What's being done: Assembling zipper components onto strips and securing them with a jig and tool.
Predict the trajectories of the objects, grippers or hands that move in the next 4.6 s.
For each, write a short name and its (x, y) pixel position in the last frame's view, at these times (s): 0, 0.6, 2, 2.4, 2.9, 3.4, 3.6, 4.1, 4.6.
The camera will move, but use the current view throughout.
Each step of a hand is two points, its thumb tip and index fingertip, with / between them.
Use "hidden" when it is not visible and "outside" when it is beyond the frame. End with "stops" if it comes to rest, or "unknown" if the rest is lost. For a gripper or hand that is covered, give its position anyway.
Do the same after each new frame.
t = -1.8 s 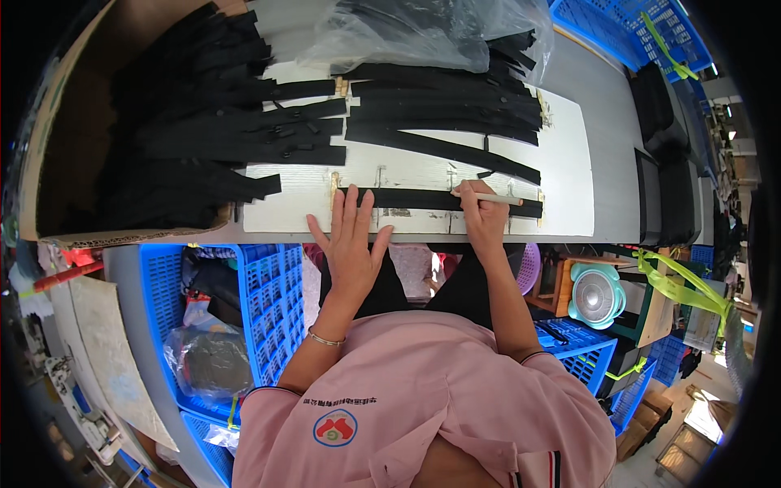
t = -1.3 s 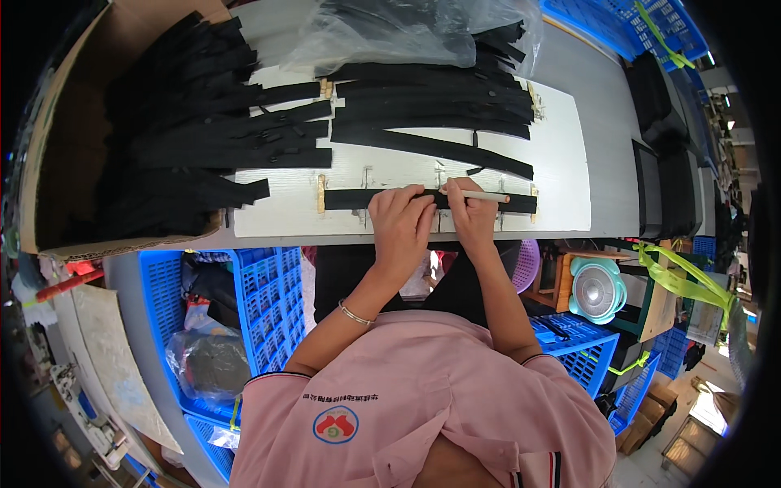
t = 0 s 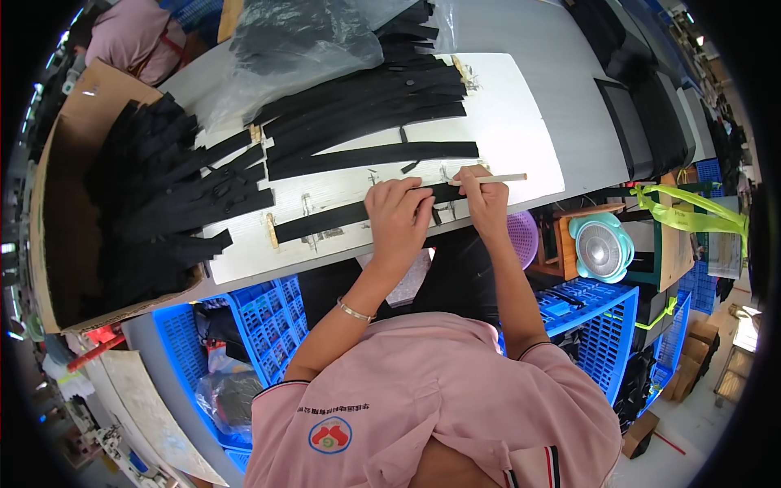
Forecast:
white marking pencil: (488, 179) (485, 184) (499, 184) (490, 194) (480, 227) (496, 219) (480, 223) (357, 199) (359, 200)
black zipper strip: (378, 209) (378, 208) (372, 148) stops
black zipper strip: (201, 217) (201, 217) (190, 223) (305, 202) (364, 202) (359, 209) (345, 215) (332, 223) (324, 225)
left hand: (424, 202)/(422, 194) (439, 200)/(436, 195) (258, 205)/(258, 191) (398, 210)/(396, 193) (395, 228)/(378, 196) (330, 245)/(302, 220) (333, 245)/(304, 222) stops
right hand: (464, 171)/(456, 179) (460, 175)/(456, 186) (473, 174)/(465, 182) (464, 175)/(458, 166) (464, 213)/(468, 185) (486, 200)/(484, 180) (465, 194)/(463, 174) (326, 204)/(326, 206) (326, 208)/(328, 212)

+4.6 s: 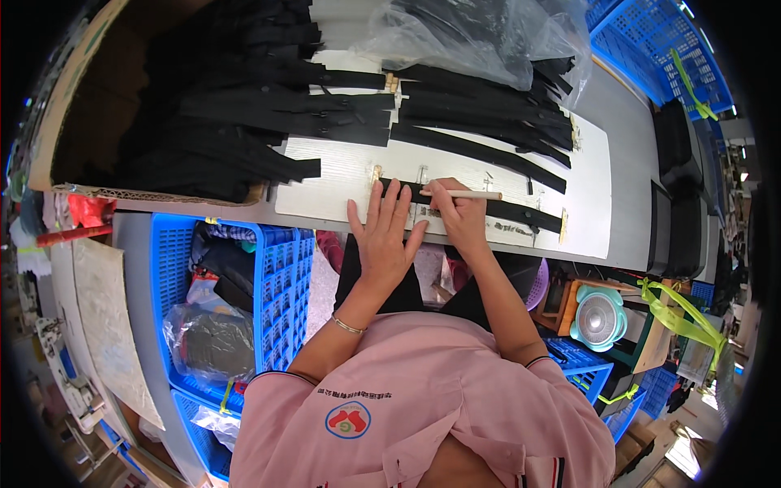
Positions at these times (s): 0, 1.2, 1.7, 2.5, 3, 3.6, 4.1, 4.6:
white marking pencil: (464, 194) (520, 208) (516, 209) (547, 264) (542, 258) (544, 259) (552, 223) (555, 224)
left hand: (421, 224)/(406, 190) (455, 235)/(442, 193) (470, 241)/(468, 208) unknown
right hand: (431, 187)/(426, 191) (499, 194)/(489, 199) (496, 195)/(486, 201) (542, 235)/(546, 227) (544, 234)/(556, 222) (546, 232)/(555, 220) (538, 208)/(531, 208) (539, 212)/(530, 220)

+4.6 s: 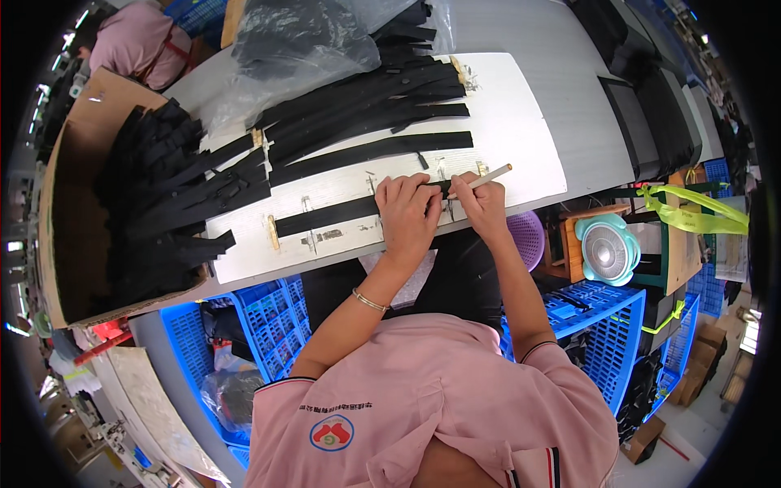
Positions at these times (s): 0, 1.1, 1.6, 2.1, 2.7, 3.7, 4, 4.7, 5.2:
white marking pencil: (481, 182) (500, 183) (497, 175) (450, 237) (482, 225) (354, 199) (349, 200) (346, 206) (421, 187)
black zipper strip: (373, 206) (371, 149) stops
black zipper strip: hidden (203, 213) (212, 213) (342, 228) (372, 206) (361, 209) (353, 212) hidden hidden
left hand: (437, 198)/(434, 192) (302, 193)/(302, 175) (265, 192)/(264, 188) (421, 196)/(420, 186) (347, 245)/(329, 223) (341, 243)/(313, 220) (341, 243)/(308, 221) unknown
right hand: (454, 179)/(452, 190) (472, 172)/(464, 184) (471, 166)/(462, 173) (435, 211)/(436, 192) (469, 206)/(469, 186) (321, 204)/(318, 202) (320, 207)/(323, 206) (321, 215)/(323, 219) (384, 188)/(381, 193)

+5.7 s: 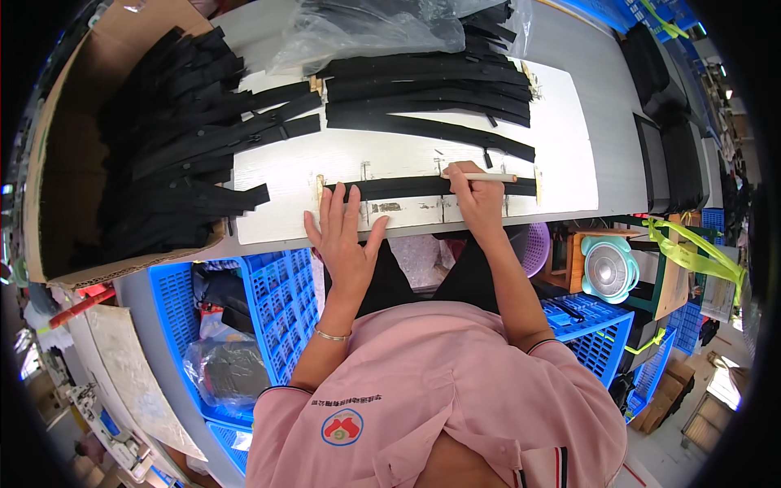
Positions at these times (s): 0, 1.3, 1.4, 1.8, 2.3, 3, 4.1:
white marking pencil: (480, 177) (471, 181) (475, 182) (538, 181) (524, 180) (525, 182) (585, 239)
left hand: (382, 221)/(354, 192) (430, 194)/(431, 187) (428, 195)/(429, 187) (430, 195)/(432, 187) (489, 192)/(490, 186) (490, 192)/(490, 184) (420, 198)/(411, 168)
right hand: (452, 169)/(447, 173) (446, 179)/(445, 187) (452, 180)/(450, 189) (517, 170)/(507, 175) (504, 169)/(498, 173) (507, 178)/(502, 185) (595, 224)/(577, 211)

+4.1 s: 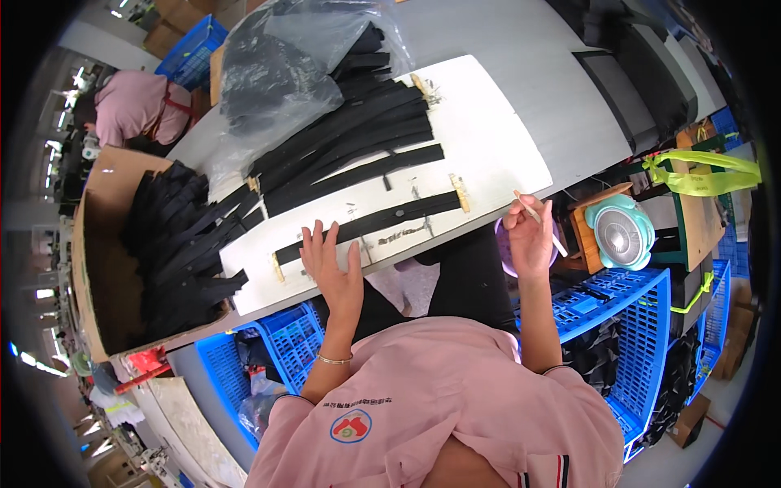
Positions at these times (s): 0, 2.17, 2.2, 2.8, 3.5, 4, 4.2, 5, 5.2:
white marking pencil: (541, 223) (410, 282) (409, 283) (406, 309) (381, 378) (389, 375) (392, 371) (384, 370) (386, 369)
black zipper strip: (367, 224) (339, 279) (340, 278) (335, 281) (308, 320) (310, 319) (316, 316) (311, 321) (312, 321)
left hand: (356, 246)/(337, 224) (288, 257)/(287, 242) (287, 255)/(286, 241) (268, 260)/(271, 246) (248, 290)/(259, 273) (253, 298)/(263, 286) (263, 295)/(267, 283) (263, 308)/(264, 295) (264, 309)/(263, 298)
right hand: (547, 203)/(520, 197) (375, 300)/(364, 271) (374, 304)/(364, 271) (371, 299)/(377, 287) (363, 348)/(349, 341) (362, 345)/(357, 338) (364, 341)/(357, 330) stops

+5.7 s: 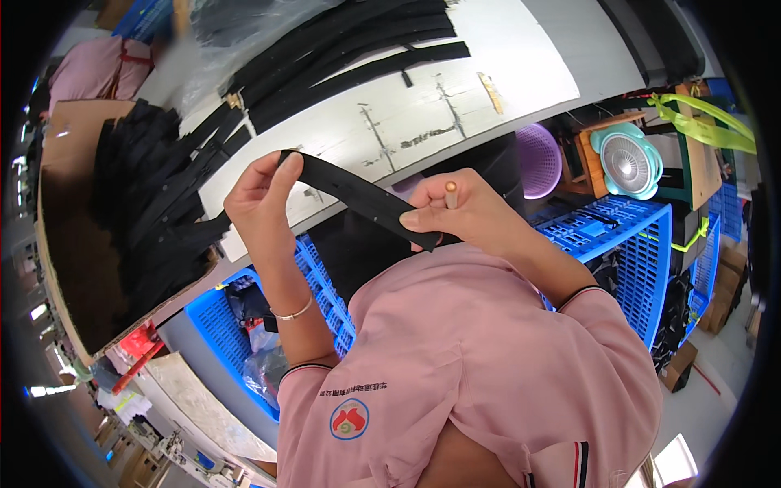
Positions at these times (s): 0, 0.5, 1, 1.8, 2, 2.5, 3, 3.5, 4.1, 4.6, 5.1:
white marking pencil: (451, 200) (445, 184) (457, 185) (456, 185) (455, 183) (454, 182) (453, 184) (456, 152) (461, 56) (480, 118) (492, 147)
black zipper strip: (364, 199) (372, 194) (384, 164) (402, 142) (406, 173) (398, 168) (393, 177) (381, 112) (355, 82) (361, 78) (361, 78)
left hand: (293, 161)/(282, 150) (315, 148)/(302, 135) (338, 109)/(321, 91) (384, 83)/(349, 58) (393, 122)/(347, 86) (394, 168)/(367, 143) (390, 169)/(369, 157) (356, 95)/(305, 76) (268, 114)/(258, 106) (228, 140)/(219, 135) (231, 131)/(229, 126)
right hand: (405, 221)/(410, 226) (405, 213)/(413, 223) (421, 199)/(413, 216) (429, 198)/(424, 209) (418, 204)/(420, 207) (413, 208)/(421, 214) (410, 214)/(409, 216) (428, 133)/(428, 127) (460, 50)/(456, 34) (472, 104)/(466, 90) (486, 128)/(482, 116)

